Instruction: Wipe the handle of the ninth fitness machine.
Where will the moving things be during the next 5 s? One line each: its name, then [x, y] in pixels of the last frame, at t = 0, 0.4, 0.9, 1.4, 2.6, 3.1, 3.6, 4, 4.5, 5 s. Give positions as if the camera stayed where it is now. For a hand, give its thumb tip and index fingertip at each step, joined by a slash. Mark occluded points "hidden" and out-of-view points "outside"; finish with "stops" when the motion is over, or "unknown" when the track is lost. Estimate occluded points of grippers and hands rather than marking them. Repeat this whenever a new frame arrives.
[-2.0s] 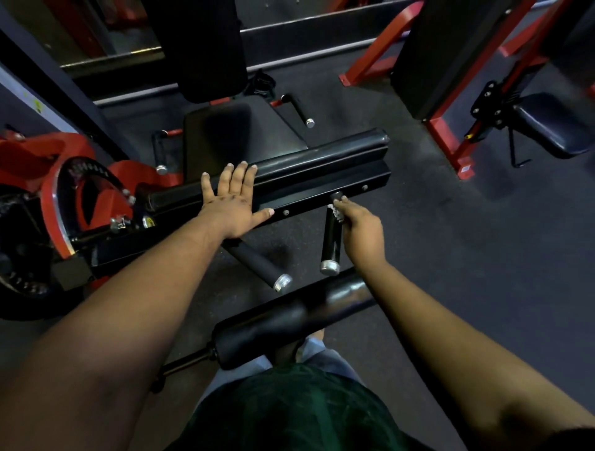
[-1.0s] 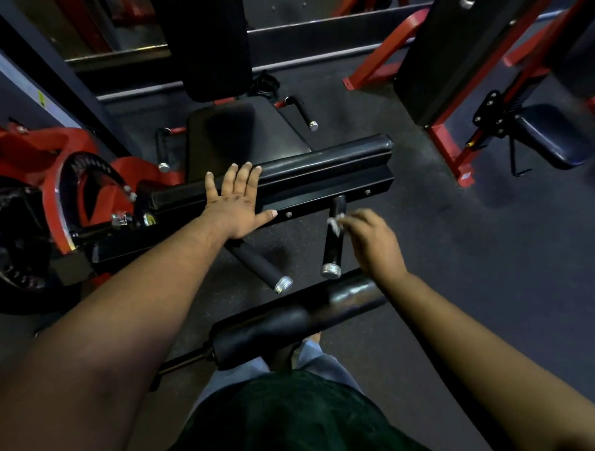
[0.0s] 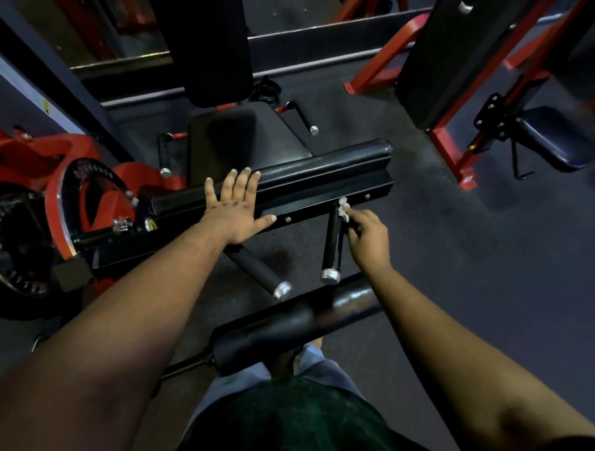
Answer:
small crumpled white wipe: [343, 208] [340, 203] [340, 208] [333, 227] [323, 230] [347, 214] [355, 233] [330, 271] [324, 218] [218, 242]
left hand: [275, 215]/[255, 173] [275, 215]/[255, 172] [275, 216]/[255, 173] [275, 216]/[255, 172] [275, 215]/[255, 172] [274, 216]/[255, 172] [274, 215]/[255, 172] [274, 215]/[255, 171] [250, 222]/[239, 180] [186, 246]/[166, 207]
right hand: [352, 228]/[345, 210] [349, 219]/[342, 202] [349, 221]/[343, 207] [346, 239]/[335, 225] [340, 250]/[326, 232] [354, 234]/[344, 213] [352, 240]/[350, 228] [329, 281]/[326, 268] [342, 229]/[326, 222] [237, 249]/[222, 244]

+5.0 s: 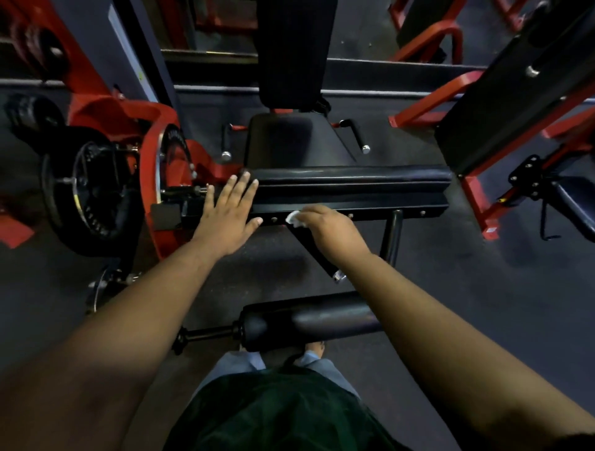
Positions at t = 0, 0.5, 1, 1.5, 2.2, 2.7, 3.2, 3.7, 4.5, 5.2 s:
small crumpled white wipe: [294, 219] [327, 267] [317, 252] [295, 231] [301, 250] [281, 225] [314, 230] [335, 261] [291, 225] [306, 238]
right hand: [309, 229]/[296, 221] [338, 273]/[324, 264] [334, 267]/[314, 252] [313, 235]/[300, 226] [319, 261]/[302, 251] [298, 237]/[278, 223] [330, 231]/[315, 217] [344, 259]/[340, 262] [310, 232]/[294, 220] [326, 248]/[305, 231]

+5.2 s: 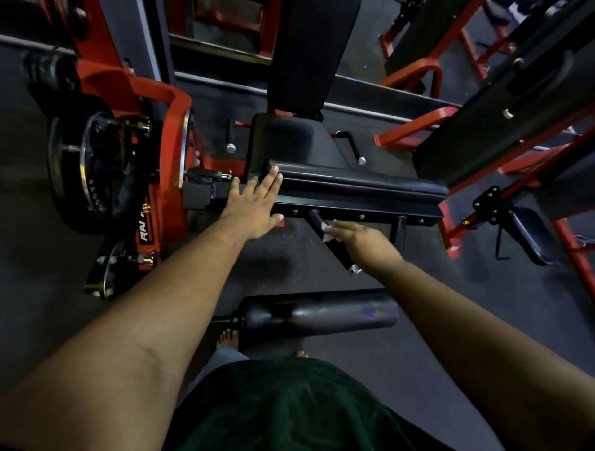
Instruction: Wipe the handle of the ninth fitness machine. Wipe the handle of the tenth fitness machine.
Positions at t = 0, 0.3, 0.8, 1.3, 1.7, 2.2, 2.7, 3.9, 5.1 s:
small crumpled white wipe: [327, 232] [347, 261] [462, 284] [505, 273] [518, 238] [476, 177] [417, 143] [351, 134] [351, 140]
left hand: [282, 215]/[276, 174] [290, 223]/[280, 184] [427, 274]/[418, 242] [479, 282]/[474, 255] [492, 244]/[483, 225] [456, 172]/[438, 158] [403, 145]/[386, 136] [339, 144]/[327, 135] [339, 144]/[327, 134]
right hand: [346, 243]/[327, 224] [357, 271]/[342, 254] [470, 297]/[458, 285] [510, 283]/[502, 274] [522, 247]/[516, 240] [479, 183]/[475, 179] [422, 148]/[416, 144] [355, 136]/[352, 137] [359, 144]/[352, 141]

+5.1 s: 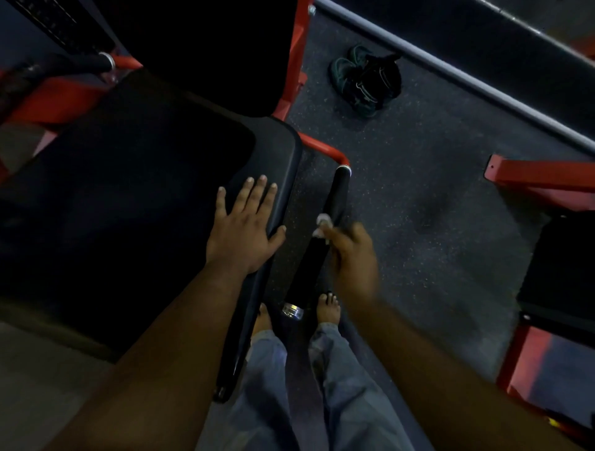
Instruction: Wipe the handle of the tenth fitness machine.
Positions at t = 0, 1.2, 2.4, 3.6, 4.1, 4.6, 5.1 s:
small crumpled white wipe: [322, 225] [304, 246] [333, 190] [349, 177] [351, 188] [337, 230] [329, 259]
right hand: [337, 248]/[323, 229] [333, 247]/[307, 242] [349, 196]/[333, 188] [347, 192]/[341, 183] [344, 193]/[336, 196] [332, 240]/[330, 225] [322, 263]/[316, 254]

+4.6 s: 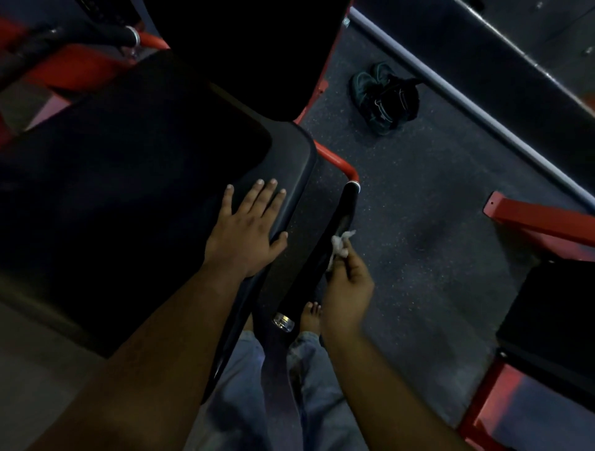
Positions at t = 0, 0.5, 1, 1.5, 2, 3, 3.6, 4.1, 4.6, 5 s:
small crumpled white wipe: [340, 245] [328, 272] [320, 287] [323, 282] [312, 299] hidden hidden [341, 189] [352, 189] [340, 251]
right hand: [334, 254]/[334, 239] [320, 276]/[315, 265] [311, 293]/[305, 282] [314, 290]/[303, 283] [304, 305]/[299, 309] [331, 265]/[306, 257] [354, 189]/[341, 187] [361, 190]/[345, 184] [366, 205]/[352, 188] [336, 263]/[327, 257]

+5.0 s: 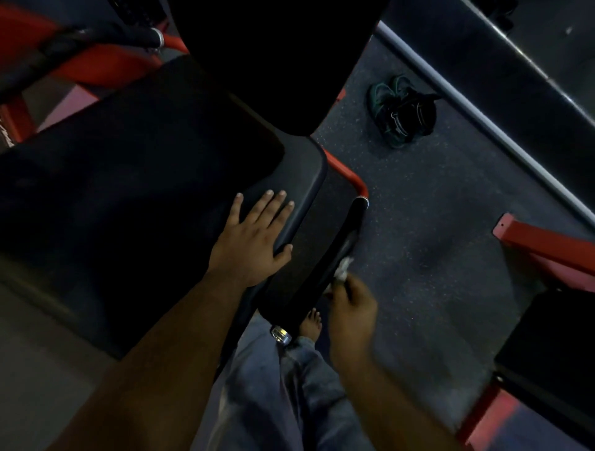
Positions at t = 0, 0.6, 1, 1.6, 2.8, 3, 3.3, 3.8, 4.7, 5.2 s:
small crumpled white wipe: [342, 270] [309, 272] [275, 274] [123, 121] [105, 12] [63, 18] [81, 12] [104, 22] [69, 12] [121, 21]
left hand: [289, 244]/[287, 199] [288, 243]/[287, 203] [216, 253]/[206, 211] [86, 168]/[53, 131] [87, 145]/[61, 122] stops
right hand: [337, 281]/[329, 274] [328, 300]/[315, 272] [298, 295]/[282, 276] [142, 124]/[121, 118] [101, 8]/[102, 13] [75, 21]/[61, 17] [104, 22]/[89, 16] [113, 33]/[117, 31] [79, 35]/[77, 19] [126, 18]/[121, 24]

